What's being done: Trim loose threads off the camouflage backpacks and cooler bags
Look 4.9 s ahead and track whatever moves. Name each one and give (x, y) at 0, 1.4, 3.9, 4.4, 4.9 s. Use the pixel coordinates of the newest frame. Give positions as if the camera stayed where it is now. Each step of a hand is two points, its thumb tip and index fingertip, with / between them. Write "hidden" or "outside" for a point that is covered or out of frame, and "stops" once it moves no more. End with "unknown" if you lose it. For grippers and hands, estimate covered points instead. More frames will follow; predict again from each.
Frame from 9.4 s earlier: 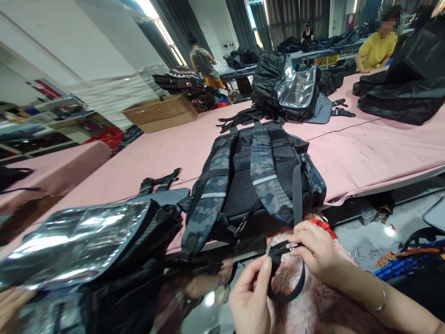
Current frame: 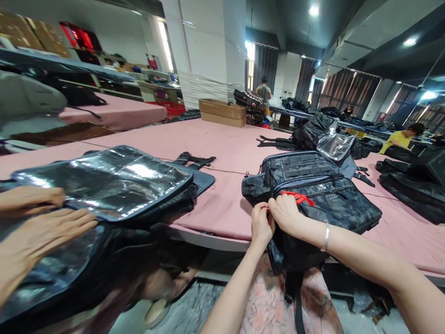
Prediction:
dark camouflage backpack: (314, 199) (319, 205) (299, 206) stops
thread snips with red ribbon: (282, 199) (331, 227) (367, 236) (372, 226) (342, 287)
left hand: (271, 214)/(273, 211) (297, 257)/(295, 262) (245, 224)/(240, 234) unknown
right hand: (275, 206)/(274, 208) (325, 227)/(323, 219) (363, 229)/(355, 232) (364, 221)/(358, 220) (332, 276)/(336, 269)

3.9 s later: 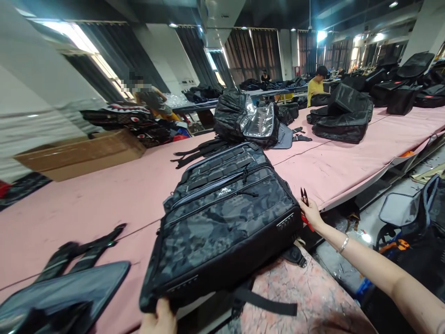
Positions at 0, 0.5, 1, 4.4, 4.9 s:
dark camouflage backpack: (226, 223) (221, 226) (214, 235) (213, 273) (220, 246)
thread snips with red ribbon: (305, 201) (303, 192) (295, 270) (314, 287) (299, 193)
right hand: (298, 199)/(296, 203) (293, 193)/(291, 193) (285, 267)/(285, 259) (304, 280)/(299, 272) (288, 200)/(292, 195)

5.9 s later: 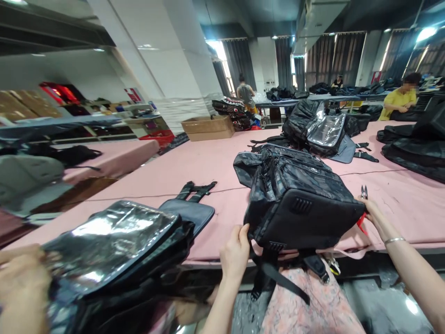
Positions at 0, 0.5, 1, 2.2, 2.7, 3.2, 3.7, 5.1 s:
dark camouflage backpack: (299, 198) (338, 190) (346, 172) (355, 183) (356, 193) (337, 187) (340, 175) (335, 188)
thread snips with red ribbon: (364, 197) (366, 242) (413, 191) outside (415, 155) (366, 181) (365, 185) (384, 190)
left hand: (245, 228)/(247, 234) (329, 203)/(326, 179) (362, 220)/(371, 196) unknown
right hand: (355, 199)/(357, 199) (371, 219)/(368, 223) (400, 191)/(406, 172) (434, 161)/(432, 155) (406, 150)/(400, 145) (370, 181)/(364, 165) (369, 187)/(359, 173) (370, 183)/(369, 183)

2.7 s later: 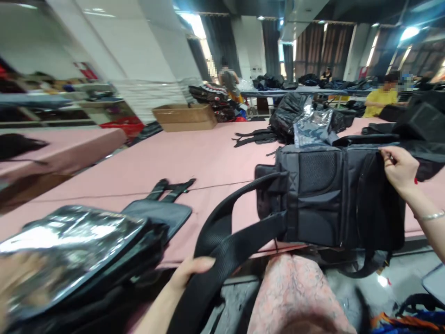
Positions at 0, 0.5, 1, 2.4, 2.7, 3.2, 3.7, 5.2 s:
dark camouflage backpack: (337, 197) (319, 189) (324, 176) (317, 193) (302, 190) stops
thread snips with red ribbon: (391, 160) (347, 182) (347, 185) (362, 196) (325, 190) (294, 202) (290, 201) (281, 207)
left hand: (217, 253)/(232, 248) (215, 241)/(212, 241) (239, 215)/(242, 205) (272, 194)/(272, 197) (249, 204)/(247, 215) (262, 201)/(266, 198) (261, 197)/(260, 203) (255, 211)/(257, 207)
right hand: (384, 155)/(379, 150) (351, 182)/(346, 167) (350, 187)/(341, 174) (350, 189)/(349, 187) (316, 194)/(316, 184) (290, 209)/(289, 200) (288, 206)/(289, 201) (282, 211)/(284, 210)

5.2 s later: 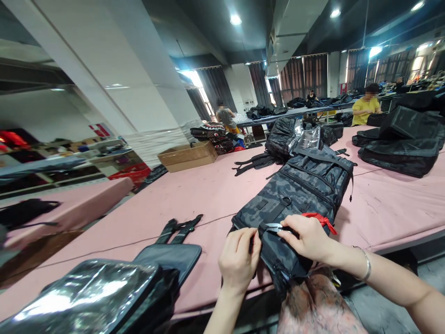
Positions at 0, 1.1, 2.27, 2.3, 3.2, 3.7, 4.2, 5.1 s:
thread snips with red ribbon: (280, 228) (321, 192) (325, 197) (325, 197) (318, 209) (317, 210) (313, 211) (323, 206)
left hand: (256, 236)/(258, 233) (272, 213)/(278, 199) (299, 204)/(299, 211) (299, 203)/(299, 210) (296, 203)/(295, 210) (295, 203)/(295, 209) (297, 204)/(296, 210) (295, 199)/(294, 200)
right hand: (280, 233)/(283, 231) (310, 188)/(311, 193) (315, 192)/(314, 196) (316, 193)/(314, 196) (313, 209)/(316, 209) (313, 211)/(315, 211) (309, 213)/(311, 212) (316, 203)/(315, 205)

